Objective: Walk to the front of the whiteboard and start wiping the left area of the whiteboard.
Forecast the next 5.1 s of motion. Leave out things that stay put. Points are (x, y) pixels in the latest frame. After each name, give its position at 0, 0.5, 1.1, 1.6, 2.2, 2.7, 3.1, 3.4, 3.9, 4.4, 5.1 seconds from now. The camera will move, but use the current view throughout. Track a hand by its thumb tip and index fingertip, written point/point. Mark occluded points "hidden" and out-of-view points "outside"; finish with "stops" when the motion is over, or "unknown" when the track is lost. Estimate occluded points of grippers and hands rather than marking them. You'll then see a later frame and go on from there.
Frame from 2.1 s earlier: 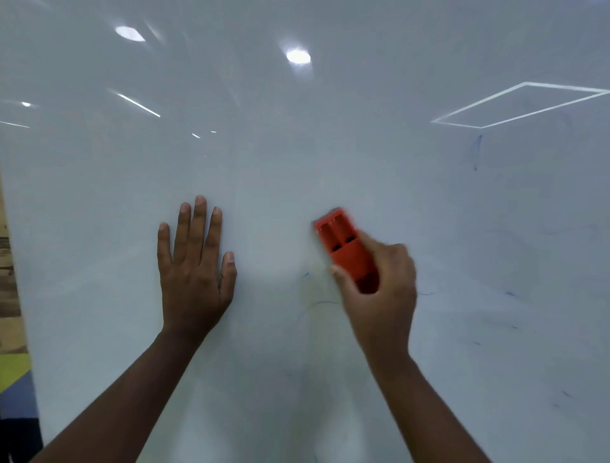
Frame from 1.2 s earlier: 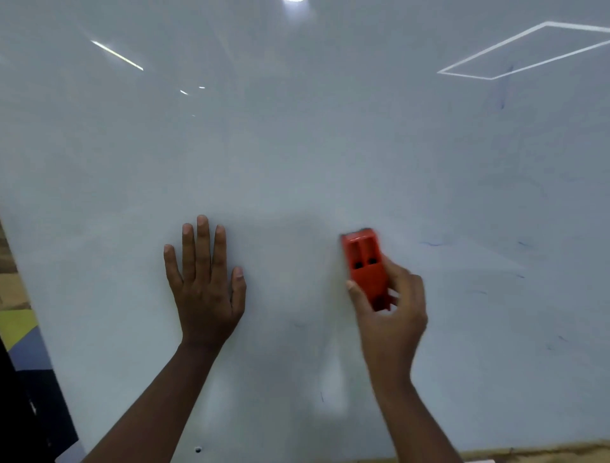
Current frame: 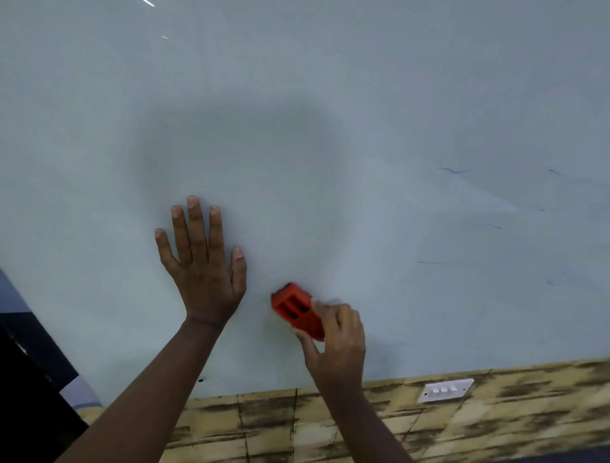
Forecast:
red whiteboard eraser: (299, 310) (380, 260) (329, 347) (342, 350) (362, 352) (324, 381) (249, 386) (310, 376) (399, 374) (372, 366) (476, 345)
left hand: (230, 242)/(202, 205) (252, 280)/(224, 248) (262, 319)/(238, 286) (262, 344)/(241, 312) (255, 356)/(252, 323) (212, 332)/(177, 297) (201, 346)/(178, 315) (224, 347)/(217, 319) (327, 316)/(319, 286) (348, 299)/(341, 270) (347, 303)/(339, 275)
right hand: (295, 328)/(316, 301) (362, 267)/(395, 266) (315, 352)/(343, 347) (328, 356)/(353, 358) (368, 350)/(374, 358) (326, 379)/(326, 381) (253, 384)/(257, 389) (315, 370)/(318, 373) (409, 369)/(407, 370) (368, 378)/(379, 345) (494, 338)/(489, 341)

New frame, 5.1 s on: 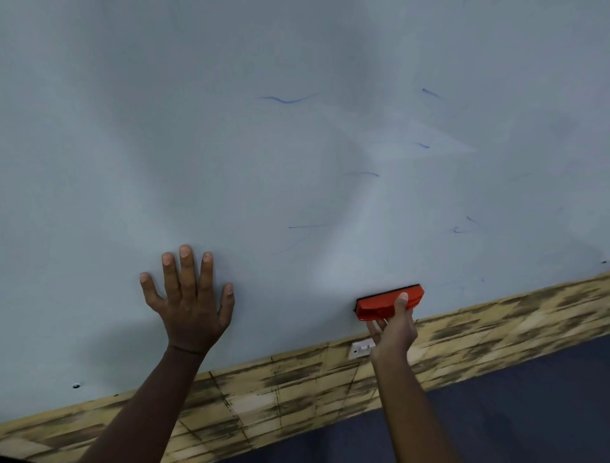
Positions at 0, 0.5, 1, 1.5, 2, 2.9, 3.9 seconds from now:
red whiteboard eraser: (388, 303) (283, 278) (376, 205) (338, 176) (283, 140) outside outside
left hand: (223, 282)/(194, 253) (226, 282)/(199, 252) (169, 179)/(137, 125) (176, 182)/(138, 125) (179, 181)/(139, 124) outside unknown
right hand: (403, 294)/(404, 296) (275, 290)/(300, 251) (355, 208)/(398, 183) (321, 191)/(362, 137) (260, 166)/(301, 101) outside outside

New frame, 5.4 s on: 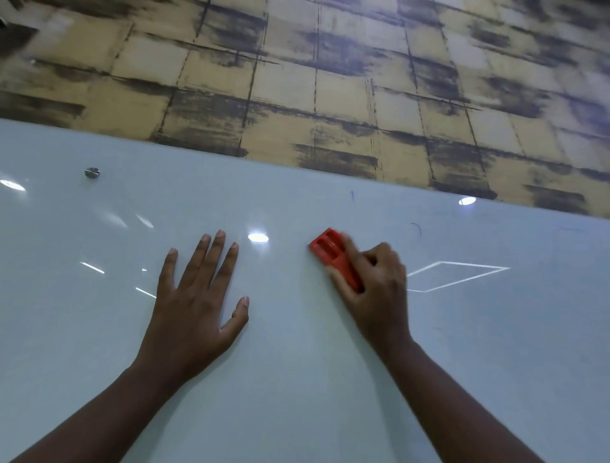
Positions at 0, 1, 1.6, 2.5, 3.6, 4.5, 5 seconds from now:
red whiteboard eraser: (337, 258) (371, 210) (307, 212) (397, 250) (420, 348) outside (566, 461)
left hand: (237, 296)/(227, 244) (250, 257)/(237, 218) (285, 264)/(270, 227) (340, 282)/(335, 242) (359, 352)/(356, 304) (391, 424)/(378, 369) (393, 459)/(381, 399)
right hand: (344, 264)/(361, 231) (375, 218)/(393, 195) (305, 230)/(318, 191) (388, 268)/(409, 230) (430, 374)/(432, 322) outside/(461, 441) outside/(579, 438)

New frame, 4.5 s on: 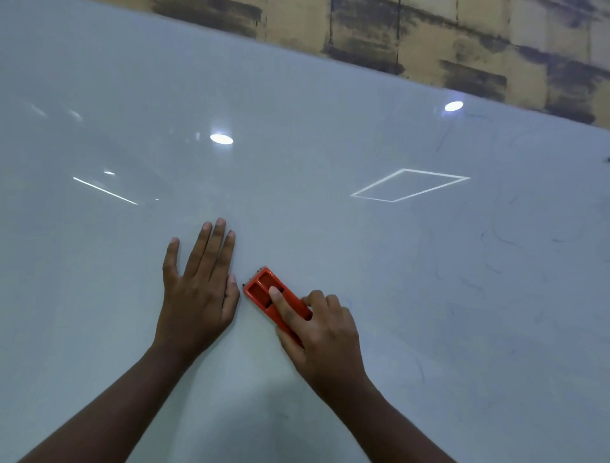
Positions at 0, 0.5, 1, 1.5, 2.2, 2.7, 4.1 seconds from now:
red whiteboard eraser: (276, 303) (373, 301) (263, 419) (382, 364) outside outside outside
left hand: (227, 273)/(220, 231) (228, 298)/(219, 254) (230, 325)/(221, 279) (221, 374)/(215, 329) (222, 414)/(212, 371) (236, 462)/(219, 418) outside
right hand: (283, 323)/(280, 284) (363, 321)/(387, 285) (270, 450)/(266, 402) (370, 383)/(415, 348) outside outside outside

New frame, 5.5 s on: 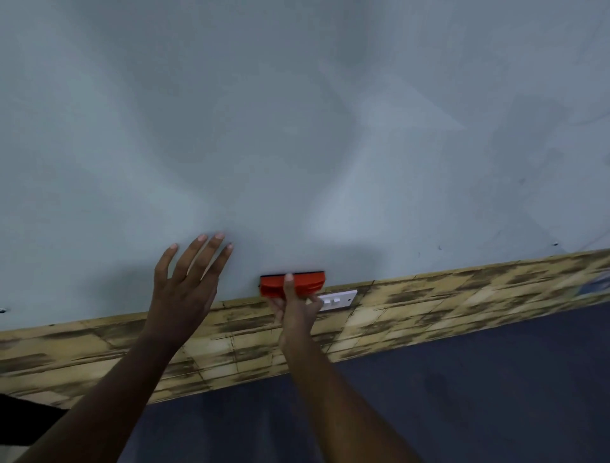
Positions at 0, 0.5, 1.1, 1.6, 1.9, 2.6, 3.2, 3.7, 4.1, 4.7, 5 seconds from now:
red whiteboard eraser: (293, 284) (330, 274) (360, 221) (405, 267) (428, 269) (419, 257) (434, 268) (419, 227) (496, 215) (468, 161) (534, 131)
left hand: (207, 271)/(220, 241) (191, 259)/(192, 222) (238, 280)/(237, 238) (354, 242)/(363, 203) (374, 227)/(381, 193) (371, 228)/(383, 198) (372, 233)/(383, 202) (383, 229)/(389, 200) (402, 155)/(413, 110) (409, 88)/(419, 20) (408, 90)/(416, 23)
right hand: (291, 275)/(305, 286) (330, 268)/(329, 280) (356, 213)/(384, 216) (411, 262)/(424, 267) (431, 265)/(443, 272) (408, 261)/(431, 257) (445, 259)/(444, 266) (407, 240)/(437, 211) (513, 208)/(513, 208) (457, 170)/(492, 136) (542, 128)/(573, 106)

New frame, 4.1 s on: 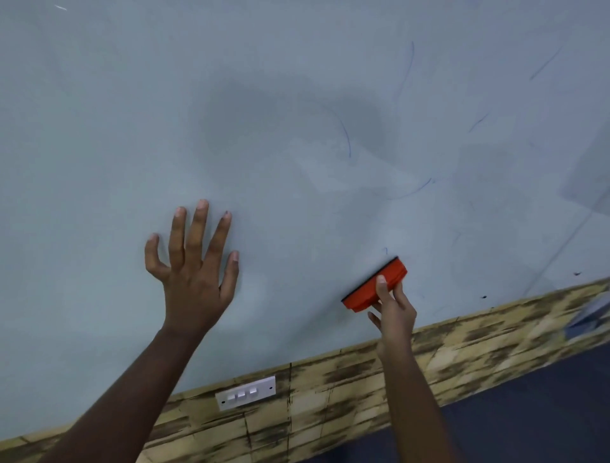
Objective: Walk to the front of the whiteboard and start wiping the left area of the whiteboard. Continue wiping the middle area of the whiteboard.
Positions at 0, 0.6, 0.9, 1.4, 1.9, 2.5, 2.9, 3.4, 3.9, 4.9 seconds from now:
red whiteboard eraser: (375, 285) (288, 248) (345, 213) (312, 203) (357, 160) (243, 162) (379, 87) (288, 43) outside outside
left hand: (226, 249)/(212, 212) (194, 197)/(161, 151) (195, 199)/(162, 153) (198, 203)/(164, 158) (180, 168)/(149, 119) (167, 120)/(98, 44) (154, 105)/(92, 32) outside outside outside
right hand: (382, 279)/(394, 275) (278, 258)/(308, 223) (345, 212)/(376, 188) (299, 204)/(332, 174) (349, 165)/(389, 123) (236, 177)/(262, 121) (374, 96)/(415, 49) (276, 56)/outside outside outside

